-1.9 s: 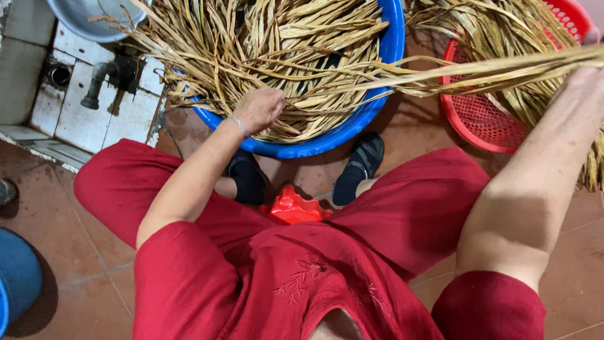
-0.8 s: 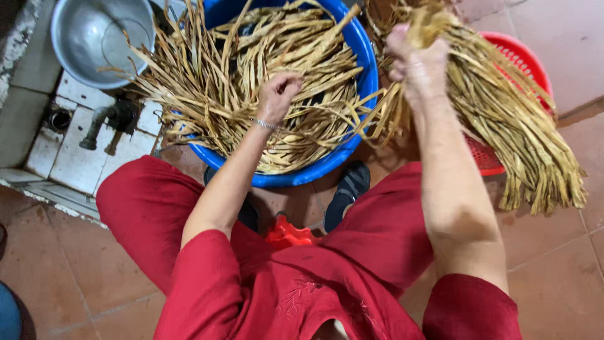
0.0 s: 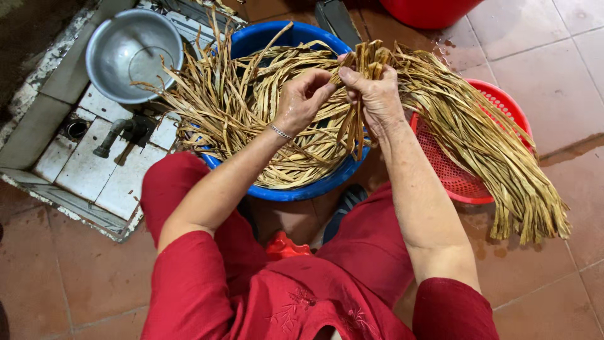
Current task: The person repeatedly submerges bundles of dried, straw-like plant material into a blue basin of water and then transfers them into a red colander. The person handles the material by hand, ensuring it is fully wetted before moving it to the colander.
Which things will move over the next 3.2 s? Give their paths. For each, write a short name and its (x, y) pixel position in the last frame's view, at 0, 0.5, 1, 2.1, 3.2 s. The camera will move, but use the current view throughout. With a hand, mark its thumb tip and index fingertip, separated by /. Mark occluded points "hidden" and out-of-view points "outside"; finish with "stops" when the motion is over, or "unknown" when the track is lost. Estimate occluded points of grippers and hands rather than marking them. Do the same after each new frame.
bundle of long tan plant strips: (356, 109) (336, 104) (330, 108) (334, 110) (391, 105)
left hand: (333, 88)/(332, 80) (322, 78)/(314, 74) (311, 71)/(308, 70) (327, 77)/(324, 83) (370, 122)/(368, 125)
right hand: (342, 70)/(346, 62) (324, 59)/(331, 55) (318, 60)/(330, 53) (338, 41)/(334, 54) (452, 55)/(441, 59)

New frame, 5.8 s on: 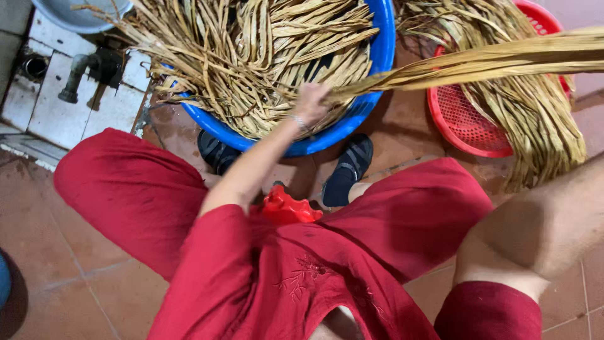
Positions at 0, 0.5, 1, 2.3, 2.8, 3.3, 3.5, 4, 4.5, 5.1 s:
bundle of long tan plant strips: (453, 66) (311, 82) (296, 98) (403, 4) (450, 37) (573, 85) (570, 97) (549, 106) (528, 91) (528, 91)
left hand: (337, 94)/(337, 91) (249, 65)/(278, 33) (274, 91)/(283, 79) (320, 51)/(328, 39) (324, 75)/(321, 61) outside (445, 21)/outside (359, 91)/(357, 84) (318, 98)/(319, 94) (291, 107)/(293, 105)

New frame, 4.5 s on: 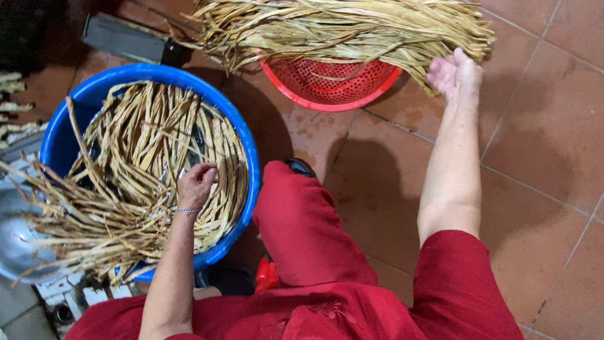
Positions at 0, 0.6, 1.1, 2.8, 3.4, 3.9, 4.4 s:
left hand: (215, 169)/(215, 165) (207, 191)/(209, 186) (214, 193)/(215, 190) (227, 169)/(214, 169) (174, 165)/(153, 169) (167, 173)/(151, 178) (187, 161)/(186, 164)
right hand: (455, 37)/(442, 43) (377, 4)/outside outside (164, 118)/(158, 104) (216, 110)/(214, 98) (212, 116)/(209, 104) (163, 104)/(175, 110)

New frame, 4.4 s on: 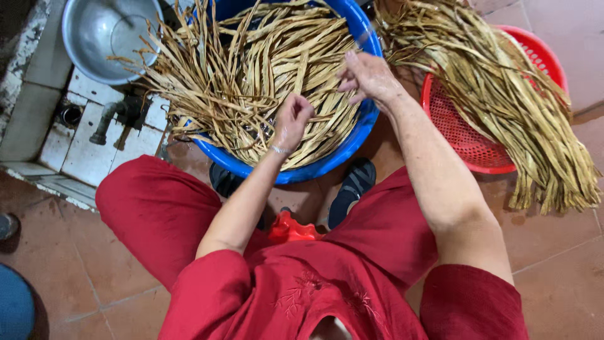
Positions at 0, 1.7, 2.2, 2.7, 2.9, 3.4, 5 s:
thin bundle of tan plant strips: (323, 93) (403, 94) (379, 98) (382, 98) (379, 82) (394, 75) (397, 104)
left hand: (309, 106)/(306, 108) (296, 144)/(295, 143) (290, 109)/(290, 105) (336, 65)/(336, 64) (367, 58)/(369, 59) (406, 51)/(400, 54) (267, 144)/(272, 139)

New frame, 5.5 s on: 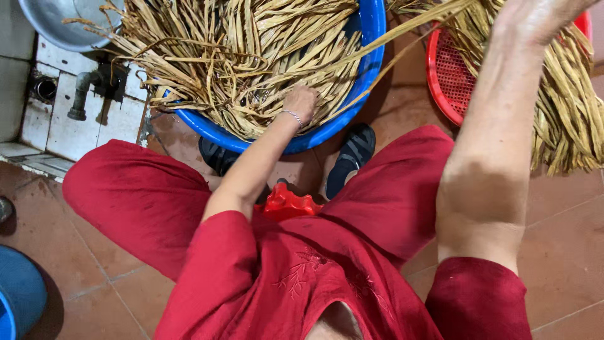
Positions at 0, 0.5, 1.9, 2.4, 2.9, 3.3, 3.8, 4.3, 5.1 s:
thin bundle of tan plant strips: hidden hidden (401, 53) (401, 62) (401, 71) (407, 56) outside (370, 4) (400, 27)
left hand: (318, 103)/(316, 95) (307, 61)/(315, 61) (290, 99)/(287, 99) (258, 87)/(260, 85) (320, 62)/(316, 62) (318, 12)/(325, 9) (323, 24)/(333, 21) outside (339, 92)/(336, 94)

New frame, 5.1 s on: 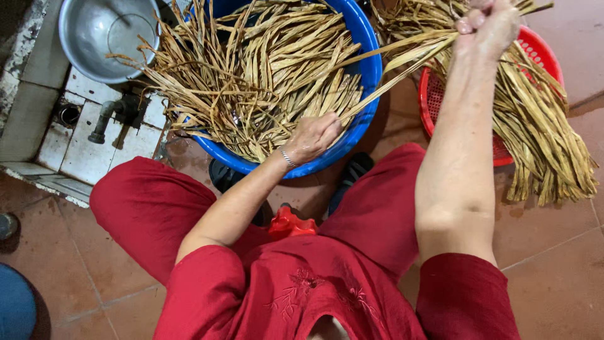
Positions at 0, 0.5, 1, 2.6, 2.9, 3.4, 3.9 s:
thin bundle of tan plant strips: (389, 74) (392, 91) (377, 89) (394, 51) (401, 77) (386, 79) (397, 94)
left hand: (338, 124)/(335, 127) (309, 141)/(306, 140) (279, 137)/(284, 129) (397, 42)/(394, 46) (372, 111)/(368, 113) (302, 129)/(300, 127) (262, 144)/(267, 142)
right hand: outside (541, 6)/(536, 12) (508, 8)/(493, 17) outside/(412, 1) outside outside/(552, 6) (573, 21)/(575, 38)

